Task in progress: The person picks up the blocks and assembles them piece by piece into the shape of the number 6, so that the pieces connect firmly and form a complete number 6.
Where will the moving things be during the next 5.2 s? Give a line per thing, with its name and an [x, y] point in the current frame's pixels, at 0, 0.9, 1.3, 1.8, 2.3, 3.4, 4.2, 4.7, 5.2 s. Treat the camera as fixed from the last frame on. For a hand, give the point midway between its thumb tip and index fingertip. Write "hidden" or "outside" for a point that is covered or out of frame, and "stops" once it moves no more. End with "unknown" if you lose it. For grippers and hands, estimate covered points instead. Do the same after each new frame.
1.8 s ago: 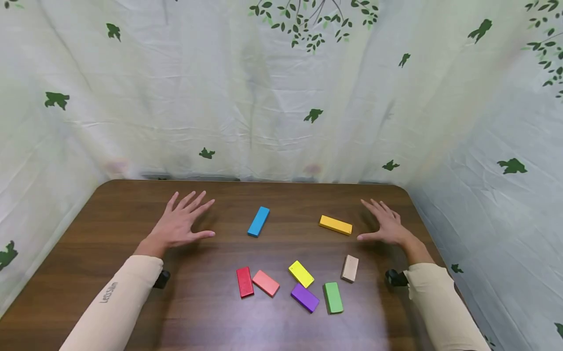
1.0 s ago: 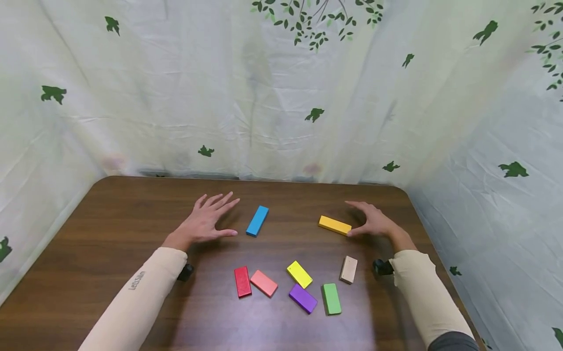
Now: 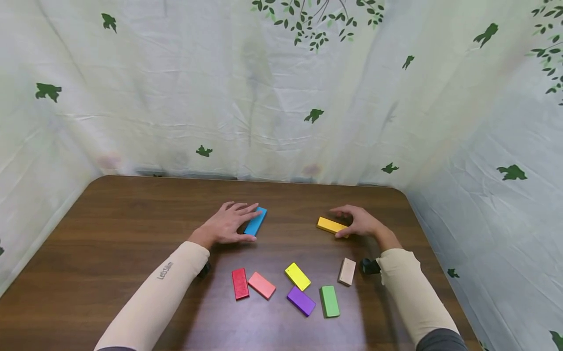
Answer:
orange block: [333, 226] [333, 226] [333, 226] [333, 227] [332, 226] [316, 217] [301, 210] [293, 206] [286, 203]
right hand: [324, 222] [325, 226] [325, 226] [326, 227] [324, 227] [310, 217] [295, 211] [286, 206] [279, 204]

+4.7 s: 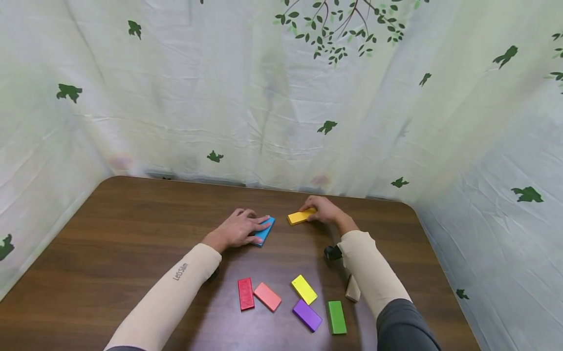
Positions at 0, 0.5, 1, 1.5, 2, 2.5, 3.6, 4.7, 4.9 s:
orange block: [302, 215] [295, 212] [287, 209] [283, 208] stops
right hand: [295, 215] [288, 212] [280, 210] [276, 208] [274, 208] [272, 208] [272, 207] [276, 205] [280, 209]

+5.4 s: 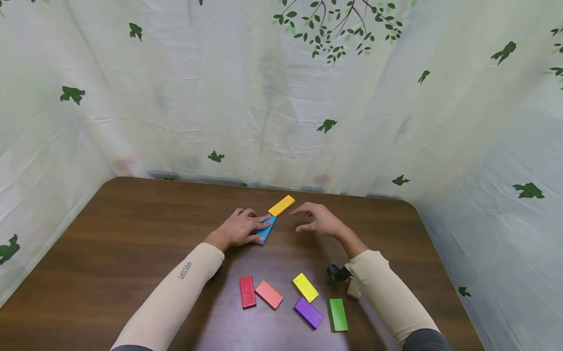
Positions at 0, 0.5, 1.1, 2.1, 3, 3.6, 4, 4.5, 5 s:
yellow block: [305, 288] [305, 288] [305, 288] [306, 286] [306, 285] [300, 277] [297, 273] [289, 266] [281, 261]
right hand: [286, 222] [288, 242] [292, 264] [292, 283] [293, 283] [287, 276] [283, 271] [275, 264] [268, 260]

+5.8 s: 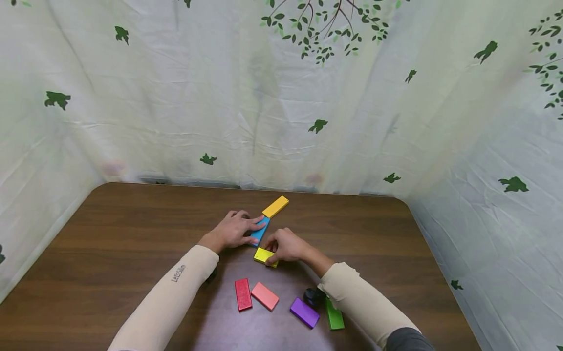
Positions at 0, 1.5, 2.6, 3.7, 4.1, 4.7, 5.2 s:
right hand: [255, 258] [251, 256] [262, 257] [319, 265] [337, 270] stops

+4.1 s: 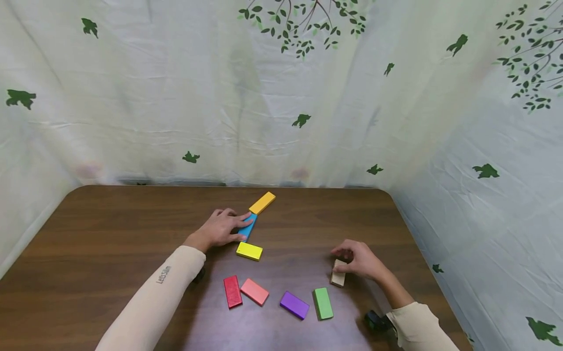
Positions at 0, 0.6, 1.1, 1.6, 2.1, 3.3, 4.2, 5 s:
beige block: [339, 272] [339, 273] [336, 270] [328, 266] [313, 261] [283, 256] [273, 255] [272, 255]
right hand: [324, 262] [328, 266] [324, 266] [315, 262] [302, 259] [272, 256] [261, 255] [259, 255]

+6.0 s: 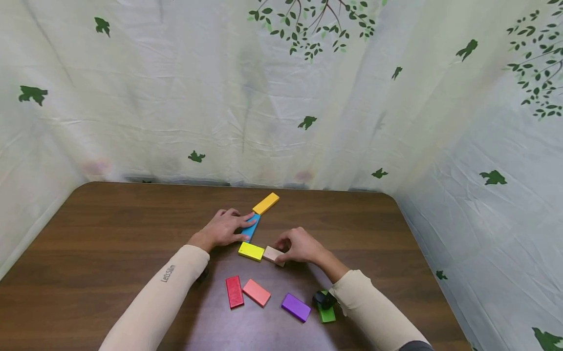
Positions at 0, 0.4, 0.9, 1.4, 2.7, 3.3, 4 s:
green block: [326, 308] [326, 308] [326, 308] [326, 306] [312, 283] [301, 275] [294, 273]
right hand: [266, 255] [289, 268] [312, 297] [317, 306] [303, 283] [292, 275] [286, 273]

